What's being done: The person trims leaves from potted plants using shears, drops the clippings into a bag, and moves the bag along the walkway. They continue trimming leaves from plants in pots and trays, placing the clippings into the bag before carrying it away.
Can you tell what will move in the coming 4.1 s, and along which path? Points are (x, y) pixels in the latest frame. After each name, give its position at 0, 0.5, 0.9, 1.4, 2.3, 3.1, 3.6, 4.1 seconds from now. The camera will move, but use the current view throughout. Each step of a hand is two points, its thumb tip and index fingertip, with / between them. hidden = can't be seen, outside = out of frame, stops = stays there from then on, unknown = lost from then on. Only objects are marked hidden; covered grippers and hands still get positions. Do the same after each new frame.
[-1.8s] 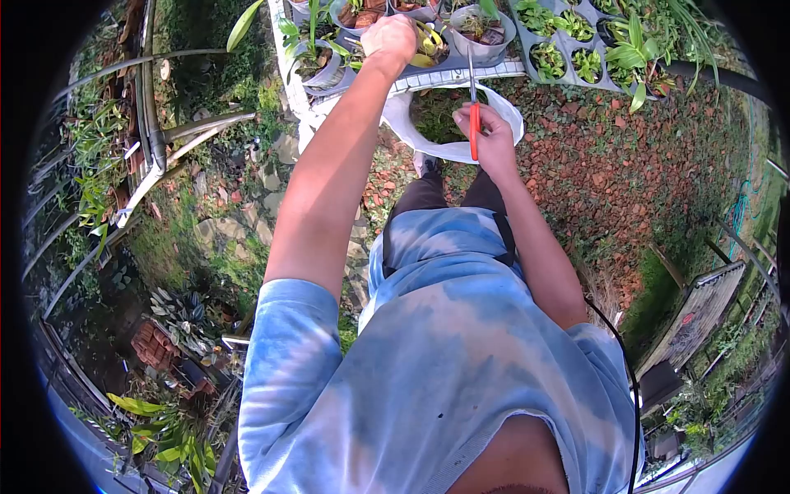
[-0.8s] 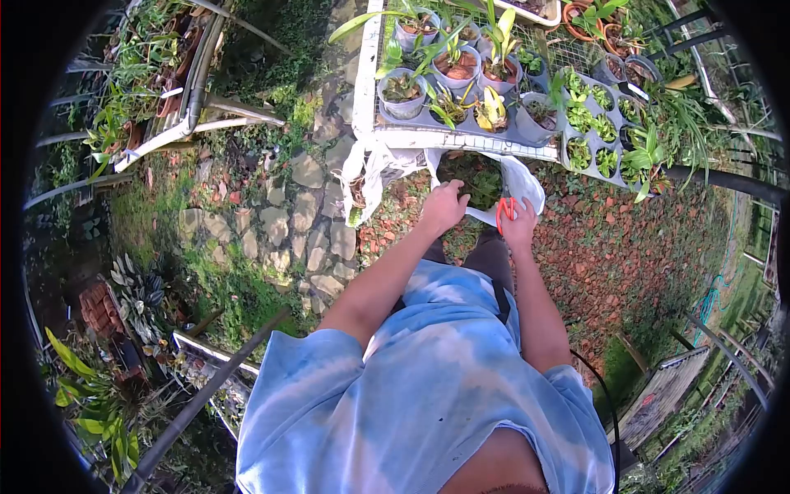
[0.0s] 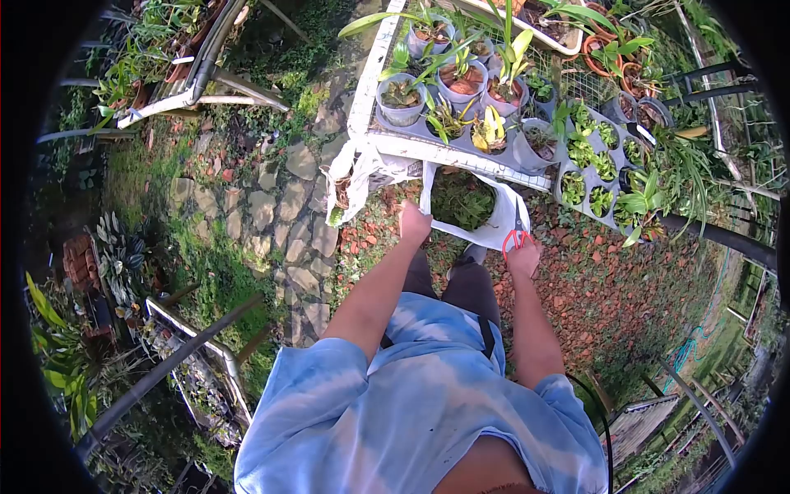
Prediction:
orange-handled scissors: (517, 233) (526, 238) (536, 241) (525, 251) (579, 297) (587, 296) (614, 274) (619, 227)
white bag of clippings: (472, 206) (479, 221) (477, 217) (470, 221) (551, 266) (575, 268) (596, 278) (596, 278)
left hand: (430, 216)/(418, 213) (434, 245)/(428, 238) (426, 245)/(422, 243) (436, 206)/(425, 208) (539, 252)/(524, 254) (554, 265)/(546, 265) (603, 237)/(599, 229) (569, 94)/(566, 94)
right hand: (516, 247)/(522, 234) (529, 249)/(536, 240) (533, 250)/(542, 250) (516, 255)/(521, 252) (573, 292)/(572, 290) (583, 297)/(584, 297) (603, 279)/(615, 268) (602, 223)/(612, 226)

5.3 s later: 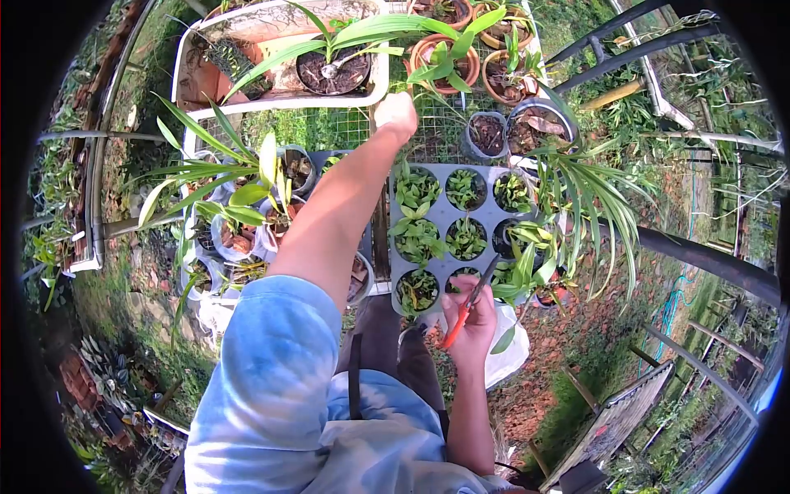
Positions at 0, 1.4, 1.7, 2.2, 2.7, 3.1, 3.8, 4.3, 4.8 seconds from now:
orange-handled scissors: (468, 305) (537, 392) (519, 381) (512, 362) (525, 369) (504, 356) (548, 379) (583, 413) (632, 361)
white bag of clippings: (506, 346) (506, 346) (506, 346) (485, 335) (487, 336) (476, 327) (503, 348) (539, 376) (594, 315)
small green plant clipping: (402, 86) (489, 351) hidden hidden hidden hidden hidden hidden hidden
left hand: (409, 110)/(405, 112) (483, 353)/(481, 344) (480, 357)/(477, 347) (448, 358)/(430, 342) (457, 357)/(444, 352) (450, 342)/(427, 333) (490, 347)/(478, 346) (543, 383)/(533, 379) (586, 316)/(580, 316)
right hand: (442, 301)/(454, 300) (530, 392)/(525, 384) (513, 381)/(510, 378) (508, 364)/(514, 363) (520, 371)/(526, 370) (497, 359)/(497, 359) (543, 375)/(543, 377) (580, 404)/(579, 404) (627, 355)/(626, 350)

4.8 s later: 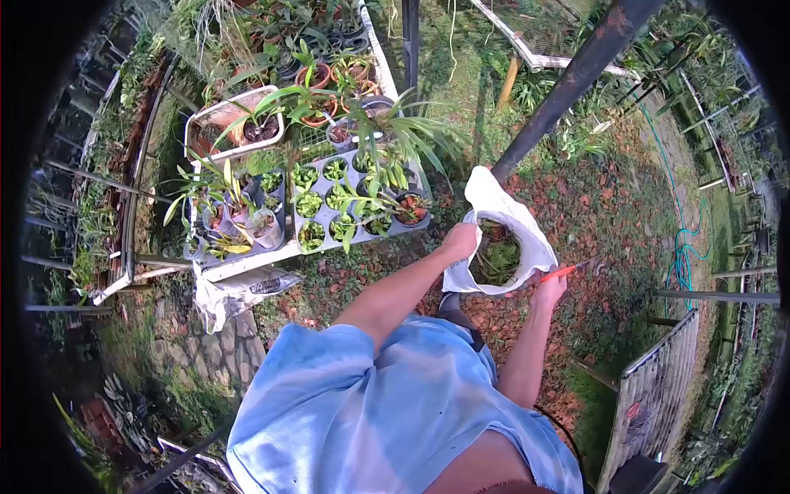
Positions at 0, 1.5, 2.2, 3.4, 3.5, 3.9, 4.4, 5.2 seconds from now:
orange-handled scissors: (568, 270) (524, 258) (488, 272) (422, 229) (423, 227) (458, 220) (477, 220) (473, 221)
white bag of clippings: (500, 241) (475, 235) (478, 236) (470, 224) stops
left hand: (474, 234)/(471, 239) (453, 267)/(451, 265) (448, 264)/(445, 260) (401, 183)/(391, 179) (398, 184)/(390, 179) (387, 178)/(383, 169) (383, 183)/(377, 175) (415, 189)/(403, 179)
right hand: (553, 264)/(553, 261) (520, 256)/(520, 259) (478, 278)/(478, 280) (404, 233)/(409, 233) (406, 229)/(410, 230) (446, 216)/(443, 219) (463, 215)/(461, 219) (460, 218)/(459, 224)

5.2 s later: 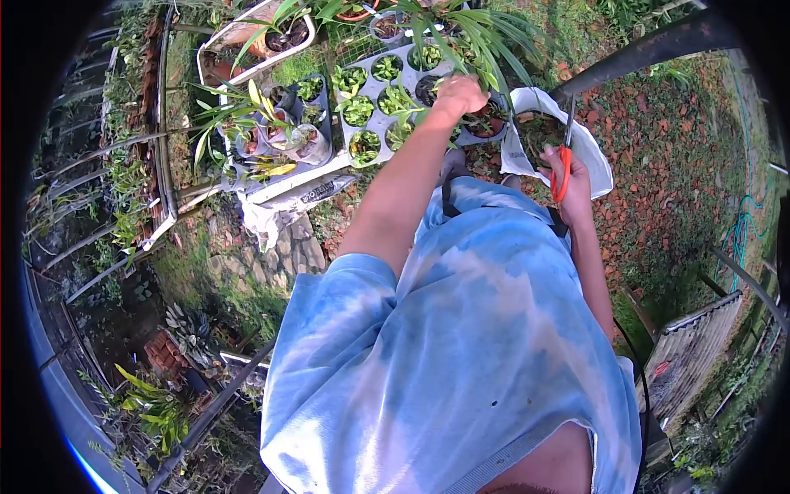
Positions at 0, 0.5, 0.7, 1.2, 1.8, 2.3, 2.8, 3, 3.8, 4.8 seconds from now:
orange-handled scissors: (564, 154) (543, 133) (538, 138) (538, 143) (543, 142) (503, 94) (500, 92) (499, 93) (436, 33) (438, 15)
dry brown leaf: hidden hidden hidden hidden hidden hidden hidden hidden (402, 0) outside
left hand: (490, 96)/(474, 81) (466, 73)/(468, 65) (447, 59)/(447, 47) (451, 52)/(447, 30) (454, 67)/(455, 59) (423, 22)/(428, 27) (419, 26)/(415, 27) (409, 39)/(403, 30) (419, 24)/(416, 8) outside
right hand: (550, 148)/(546, 153) (527, 128)/(526, 135) (521, 131)/(521, 140) (521, 138)/(520, 145) (524, 140)/(524, 145) (485, 96)/(493, 104) (478, 93)/(488, 105) (477, 94)/(483, 103) (417, 36)/(418, 37) (417, 17)/(418, 13)

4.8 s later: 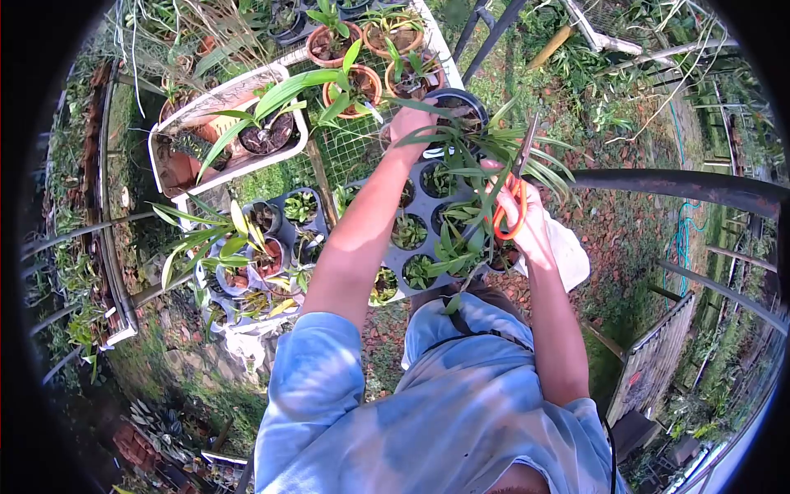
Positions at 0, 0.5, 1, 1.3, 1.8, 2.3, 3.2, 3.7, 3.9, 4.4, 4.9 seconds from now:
orange-handled scissors: (515, 185) (544, 224) (578, 274) (624, 297) (608, 301) (570, 294) (520, 245) (516, 242) (513, 239) (516, 230) (515, 233)
dry brown leaf: (454, 111) (441, 94) (534, 270) (568, 280) hidden hidden hidden hidden hidden hidden hidden
left hand: (434, 113)/(432, 102) (430, 110)/(425, 110) (519, 280)/(514, 274) (560, 283)/(558, 275) (548, 293)/(542, 285) (457, 298)/(455, 289) (434, 157)/(431, 136) (409, 92)/(398, 69) (426, 87)/(418, 60) (415, 80)/(413, 70) (404, 81)/(408, 66)
right hand: (494, 184)/(486, 171) (526, 230)/(522, 212) (568, 274)/(561, 267) (623, 289)/(614, 283) (603, 300)/(595, 292) (556, 298)/(549, 285) (500, 245)/(496, 239) (494, 239)/(501, 217) (493, 239)/(494, 225) (494, 230)/(490, 235) (493, 232)/(491, 236)

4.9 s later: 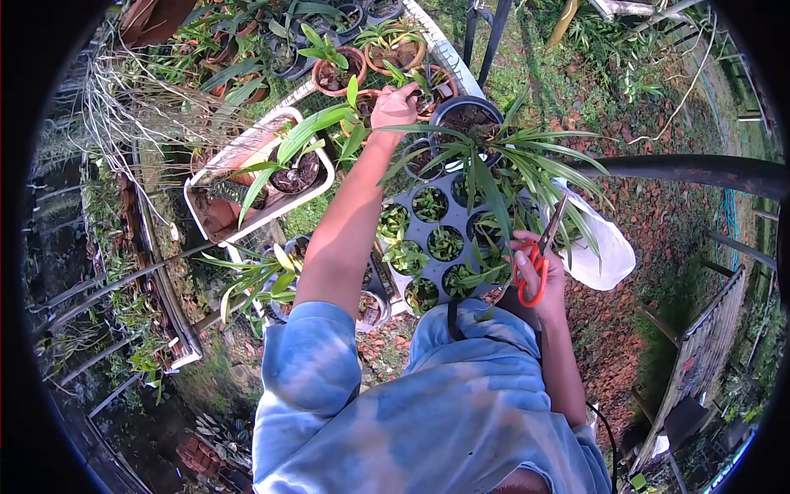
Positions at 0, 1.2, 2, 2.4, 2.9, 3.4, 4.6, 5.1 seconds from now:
orange-handled scissors: (539, 253) (515, 220) (525, 221) (520, 219) (535, 233) (613, 279) (623, 270) (609, 264)
small white plant tag: (395, 133) (395, 133) (395, 133) (393, 135) (437, 186) hidden hidden hidden
left hand: (413, 101)/(414, 84) (389, 170)/(384, 148) (365, 136)/(364, 120) (375, 147)/(366, 127) (413, 221)/(409, 204) (589, 311)/(583, 305) (582, 288)/(570, 282) (590, 280)/(570, 274)
right hand: (517, 255)/(516, 258) (490, 225)/(488, 215) (502, 224)/(497, 223) (497, 223)/(495, 215) (514, 235)/(511, 223) (600, 284)/(598, 280) (622, 274)/(627, 269) (604, 268)/(604, 265)

